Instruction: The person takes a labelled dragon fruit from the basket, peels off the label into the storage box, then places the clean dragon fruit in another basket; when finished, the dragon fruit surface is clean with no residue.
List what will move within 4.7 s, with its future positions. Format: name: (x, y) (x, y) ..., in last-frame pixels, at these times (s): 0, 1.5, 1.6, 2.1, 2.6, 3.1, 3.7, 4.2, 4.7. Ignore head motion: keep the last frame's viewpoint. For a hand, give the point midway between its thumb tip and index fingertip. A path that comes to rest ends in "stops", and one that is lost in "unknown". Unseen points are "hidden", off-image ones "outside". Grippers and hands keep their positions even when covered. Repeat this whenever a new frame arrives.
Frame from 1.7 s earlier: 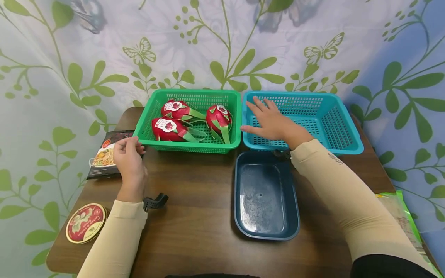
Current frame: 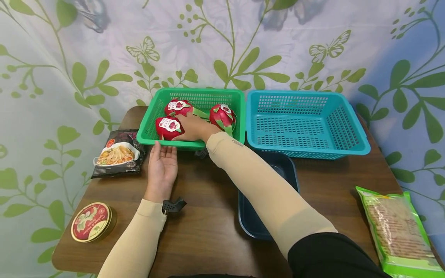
red dragon fruit: (170, 128) (170, 121) (168, 118) (170, 148) (187, 179) (192, 180) (197, 179) stops
white and red fruit label: (170, 124) (169, 117) (167, 115) (172, 144) (188, 173) (192, 175) (198, 171) stops
left hand: (159, 141) (160, 141) (159, 141) (162, 140) (160, 141) (160, 141) (190, 155) (203, 172) (203, 172)
right hand: (176, 128) (176, 120) (174, 119) (178, 148) (193, 178) (198, 180) (203, 178) (208, 173) (208, 171)

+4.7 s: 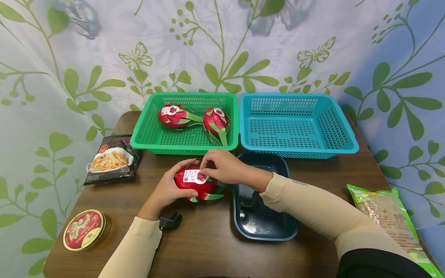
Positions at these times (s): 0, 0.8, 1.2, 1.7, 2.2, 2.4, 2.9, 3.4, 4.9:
red dragon fruit: (195, 182) (196, 182) (195, 182) (196, 182) (195, 183) (196, 183) (182, 177) (237, 115) (271, 117)
white and red fruit label: (195, 177) (252, 179) (255, 184) stops
left hand: (198, 175) (199, 175) (199, 175) (199, 175) (198, 179) (197, 180) (181, 172) (237, 109) (275, 109)
right hand: (203, 173) (258, 174) (265, 174) (295, 150) (310, 151) (312, 150) stops

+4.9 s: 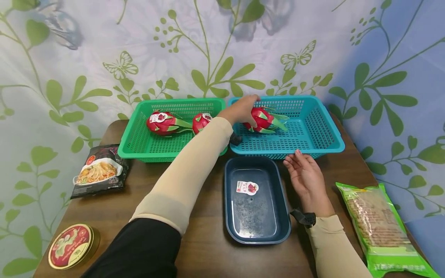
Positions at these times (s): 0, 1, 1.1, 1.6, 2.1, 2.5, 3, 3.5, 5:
red dragon fruit: (163, 124) (163, 124) (163, 124) (163, 124) (163, 124) (163, 124) (163, 124) (161, 124) (146, 128)
white and red fruit label: (159, 117) (159, 117) (159, 117) (159, 117) (159, 117) (159, 117) (159, 117) (158, 118) (144, 120)
left hand: (263, 112) (145, 129) (141, 143) (151, 156) stops
right hand: (302, 153) (301, 151) (302, 152) (301, 152) (300, 152) (286, 148) (207, 127) (172, 120) (153, 125)

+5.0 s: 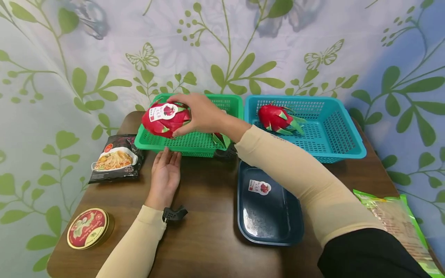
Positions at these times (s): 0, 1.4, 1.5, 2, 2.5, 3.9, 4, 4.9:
red dragon fruit: (165, 120) (195, 183) (197, 183) (196, 185) (195, 182) (200, 181) stops
white and red fruit label: (163, 112) (195, 177) (196, 176) (196, 179) (195, 194) (263, 203) stops
left hand: (167, 149) (192, 157) (198, 164) (202, 184) stops
right hand: (172, 117) (202, 182) (204, 181) (204, 178) (205, 188) (276, 200) (276, 197) (326, 157)

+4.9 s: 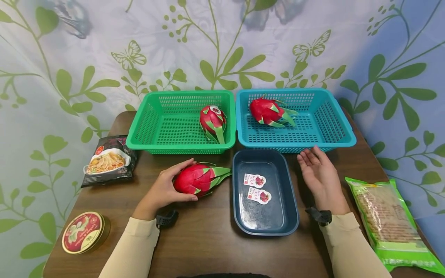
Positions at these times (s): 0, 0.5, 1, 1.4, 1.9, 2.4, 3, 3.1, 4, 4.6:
red dragon fruit: (195, 179) (181, 174) (231, 128) (271, 116) (269, 131) (267, 132) (262, 132) stops
left hand: (198, 179) (182, 175) (233, 127) (274, 113) (271, 130) (265, 131) (201, 125) (186, 130) (178, 146) (177, 147)
right hand: (318, 147) (316, 146) (314, 146) (314, 146) (314, 145) (314, 146) (315, 146) (315, 146) (314, 146) (296, 142)

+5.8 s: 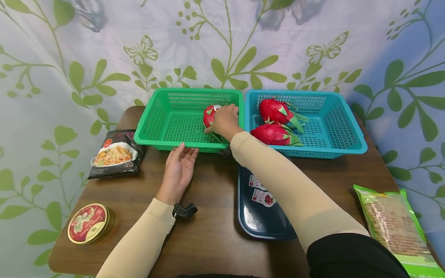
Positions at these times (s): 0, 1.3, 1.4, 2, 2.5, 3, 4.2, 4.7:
red dragon fruit: (216, 118) (195, 182) (196, 188) (204, 184) (204, 182) (205, 182) (205, 178) (194, 177)
white and red fruit label: (217, 108) (192, 173) (191, 179) (199, 176) (198, 176) (197, 178) (265, 216) (265, 217)
left hand: (184, 144) (184, 146) (183, 146) (203, 167) (207, 177) (208, 177) (207, 175) (198, 172)
right hand: (217, 123) (202, 181) (202, 187) (209, 184) (210, 173) (206, 173) (276, 205) (319, 155)

